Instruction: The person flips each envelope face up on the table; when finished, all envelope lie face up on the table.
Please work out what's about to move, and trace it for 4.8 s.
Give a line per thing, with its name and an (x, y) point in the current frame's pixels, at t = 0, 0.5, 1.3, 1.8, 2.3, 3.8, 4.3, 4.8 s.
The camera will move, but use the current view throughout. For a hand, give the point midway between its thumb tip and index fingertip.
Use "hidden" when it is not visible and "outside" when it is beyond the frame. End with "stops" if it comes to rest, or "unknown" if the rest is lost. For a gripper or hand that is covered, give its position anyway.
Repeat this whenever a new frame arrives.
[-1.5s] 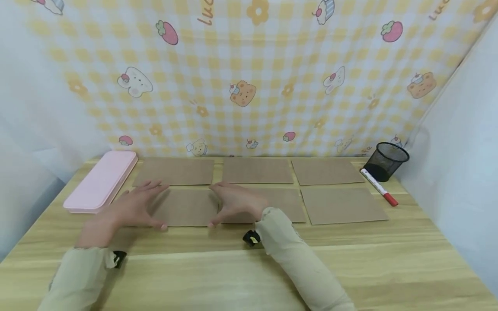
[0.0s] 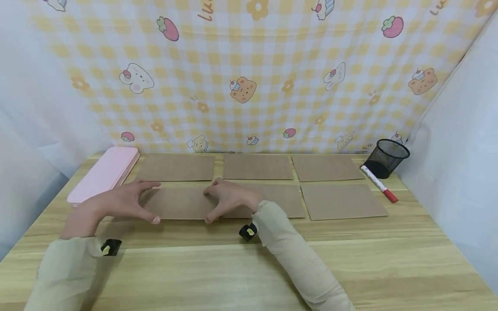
brown paper envelope: (174, 203) (174, 202) (178, 198) (175, 204) (172, 206) (178, 197) (198, 179) (194, 187)
left hand: (155, 202) (156, 202) (166, 208) (168, 210) (164, 208) (160, 184) (151, 172) (151, 178)
right hand: (201, 208) (202, 207) (199, 215) (194, 216) (193, 219) (214, 202) (231, 180) (228, 182)

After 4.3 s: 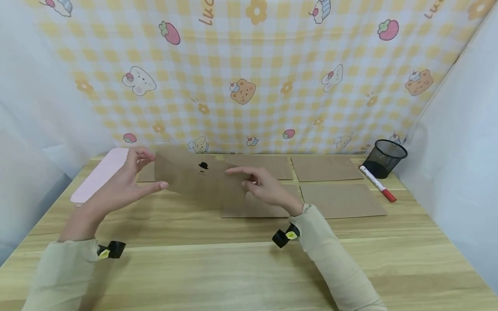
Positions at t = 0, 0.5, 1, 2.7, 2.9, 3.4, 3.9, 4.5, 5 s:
brown paper envelope: (199, 179) (195, 186) (170, 195) (171, 202) stops
brown paper envelope: (149, 172) (149, 172) (149, 172) (149, 172) (149, 172) (187, 164) (187, 154) (210, 186) (214, 183)
left hand: (153, 172) (153, 177) (130, 189) (144, 183) (168, 171) (180, 168) (181, 159) (204, 191) (190, 192)
right hand: (232, 179) (228, 182) (197, 194) (193, 196) (203, 194) (227, 180) (215, 167) (225, 191) (245, 195)

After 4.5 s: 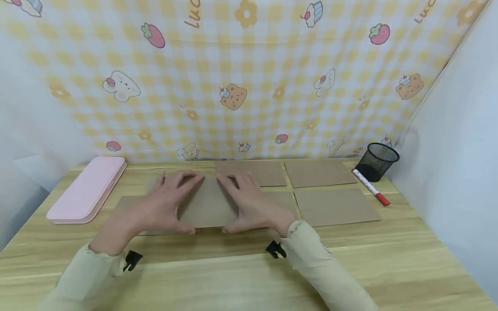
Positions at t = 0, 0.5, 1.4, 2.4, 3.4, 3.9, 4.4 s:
brown paper envelope: (200, 203) (204, 198) (207, 216) (223, 182) (173, 173) (169, 176) (170, 179)
left hand: (194, 203) (178, 205) (185, 223) (176, 176) (143, 165) (141, 170) unknown
right hand: (216, 203) (238, 207) (250, 222) (261, 187) (194, 169) (197, 174) (245, 182)

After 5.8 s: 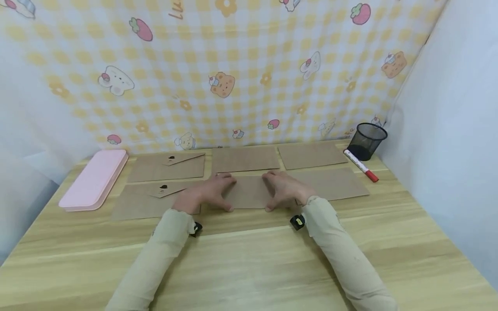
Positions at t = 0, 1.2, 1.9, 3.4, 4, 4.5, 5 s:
brown paper envelope: (249, 192) (240, 173) (245, 183) (249, 174) (253, 179) (251, 185) (252, 189)
left hand: (232, 195) (218, 179) (224, 184) (211, 168) (214, 179) (215, 187) (217, 193)
right hand: (261, 192) (279, 188) (276, 185) (284, 175) (284, 180) (278, 189) (279, 195)

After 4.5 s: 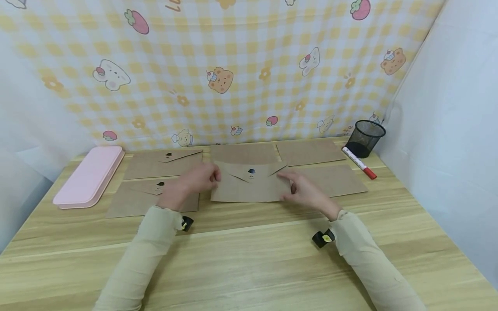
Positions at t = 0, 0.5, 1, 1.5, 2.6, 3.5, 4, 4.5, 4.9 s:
brown paper envelope: (244, 155) (244, 155) (244, 155) (244, 155) (244, 155) (244, 155) (244, 155) (236, 145) (240, 146)
left hand: (213, 185) (215, 190) (215, 191) (216, 191) (218, 176) (227, 160) (228, 158) (226, 161) (226, 156)
right hand: (277, 187) (277, 192) (278, 196) (279, 193) (275, 185) (252, 162) (249, 159) (251, 161) (249, 157)

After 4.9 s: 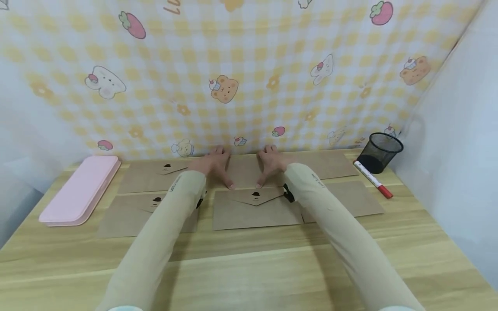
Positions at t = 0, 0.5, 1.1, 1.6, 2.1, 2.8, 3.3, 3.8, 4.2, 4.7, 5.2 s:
brown paper envelope: (245, 171) (245, 170) (248, 187) (257, 201) (257, 196) (248, 194) (246, 201) (247, 208) (248, 209) (249, 188) (252, 171)
left hand: (229, 168) (229, 166) (229, 184) (237, 199) (226, 195) (215, 195) (216, 205) (217, 212) (221, 211) (213, 187) (196, 163)
right hand: (254, 169) (253, 167) (257, 174) (270, 185) (288, 179) (300, 205) (281, 207) (273, 210) (277, 198) (282, 190) (286, 180)

